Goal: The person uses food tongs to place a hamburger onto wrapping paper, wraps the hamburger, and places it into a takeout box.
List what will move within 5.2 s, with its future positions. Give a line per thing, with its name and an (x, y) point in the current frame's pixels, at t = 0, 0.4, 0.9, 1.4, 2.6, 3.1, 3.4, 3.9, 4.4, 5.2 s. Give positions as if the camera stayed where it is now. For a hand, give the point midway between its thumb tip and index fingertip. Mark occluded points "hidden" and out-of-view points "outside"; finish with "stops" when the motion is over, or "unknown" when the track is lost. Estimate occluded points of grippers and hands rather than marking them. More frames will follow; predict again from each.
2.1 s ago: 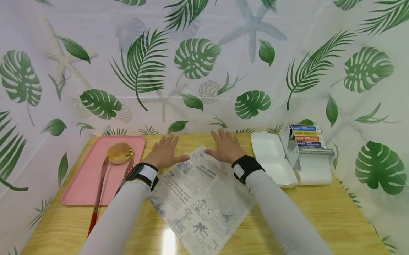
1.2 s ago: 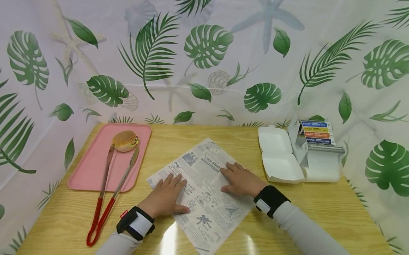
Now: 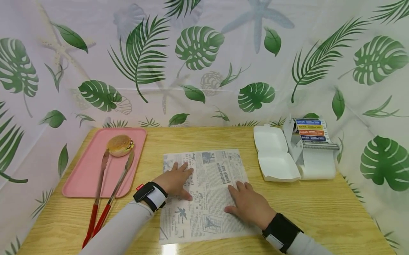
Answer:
newsprint-patterned wrapping paper: (206, 193) (208, 193) (214, 193) stops
red-handled metal tongs: (107, 193) (107, 193) (107, 193) (107, 193) (113, 192) (113, 192) (112, 193) (111, 195) (159, 172) (194, 162)
left hand: (201, 178) (203, 179) (206, 179) (160, 171) (152, 178) (148, 175) (134, 183) (131, 186) (175, 160) (192, 156)
right hand: (232, 194) (234, 194) (237, 195) (237, 196) (238, 196) (237, 196) (237, 196) (237, 196) (206, 178) (210, 167)

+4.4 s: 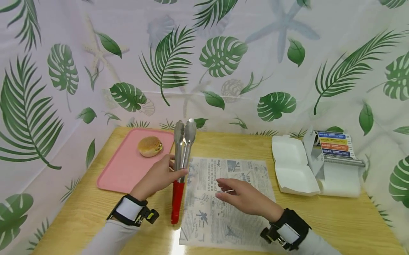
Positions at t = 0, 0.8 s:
red-handled metal tongs: (181, 170) (217, 164)
left hand: (192, 162) (209, 159)
right hand: (222, 182) (226, 172)

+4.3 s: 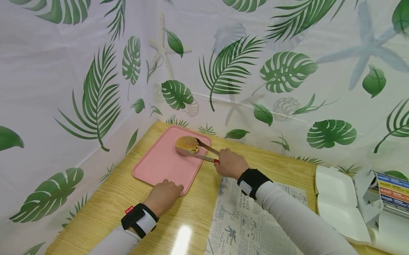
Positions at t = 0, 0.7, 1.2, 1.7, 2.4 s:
red-handled metal tongs: (215, 156) (257, 170) (305, 220) (309, 240) (307, 231)
hamburger: (187, 146) (221, 151) (264, 189) (266, 207) (264, 207)
left hand: (183, 189) (188, 190) stops
right hand: (225, 159) (270, 177) (322, 230) (324, 247) (320, 234)

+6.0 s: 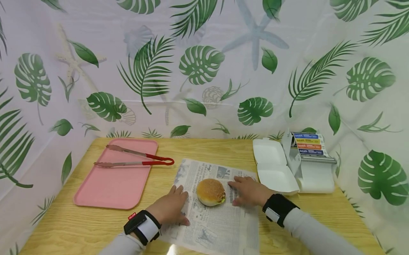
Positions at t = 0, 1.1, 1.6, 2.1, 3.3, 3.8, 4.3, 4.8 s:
newsprint-patterned wrapping paper: (213, 206) (206, 203) (206, 203) (206, 203) (204, 204) (205, 203) (206, 205) (207, 209)
left hand: (197, 201) (194, 188) (195, 185) (200, 166) (212, 151) (214, 153) (216, 170) (215, 192)
right hand: (235, 188) (234, 196) (235, 197) (239, 199) stops

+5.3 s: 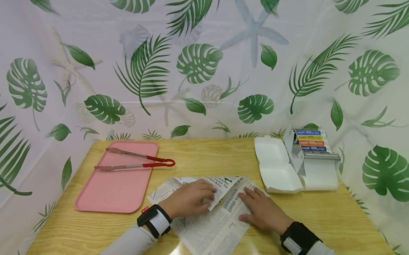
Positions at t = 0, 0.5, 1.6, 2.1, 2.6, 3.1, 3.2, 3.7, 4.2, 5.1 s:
newsprint-patterned wrapping paper: (210, 210) (210, 210) (209, 211) (209, 211) (209, 206) (212, 192) (211, 190) (210, 191) (211, 191) (213, 194)
left hand: (218, 196) (221, 191) (222, 192) (219, 192) (217, 195) (218, 184) (215, 184) (212, 172) (215, 183) (217, 186)
right hand: (243, 199) (243, 199) (220, 251) (217, 245) (221, 219) (224, 175) (224, 172) (221, 170) (219, 170) (219, 174)

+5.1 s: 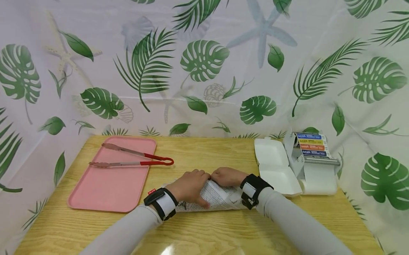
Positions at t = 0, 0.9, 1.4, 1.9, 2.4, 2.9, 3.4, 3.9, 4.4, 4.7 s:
newsprint-patterned wrapping paper: (212, 195) (212, 193) (212, 194) (211, 196) (213, 198) (216, 200) (219, 199) stops
left hand: (216, 187) (214, 187) (210, 188) (210, 189) (208, 191) (212, 193) (219, 191) stops
right hand: (219, 175) (224, 187) (226, 188) (223, 190) (240, 188) (250, 187) (248, 182) (255, 188) (244, 179) (240, 172)

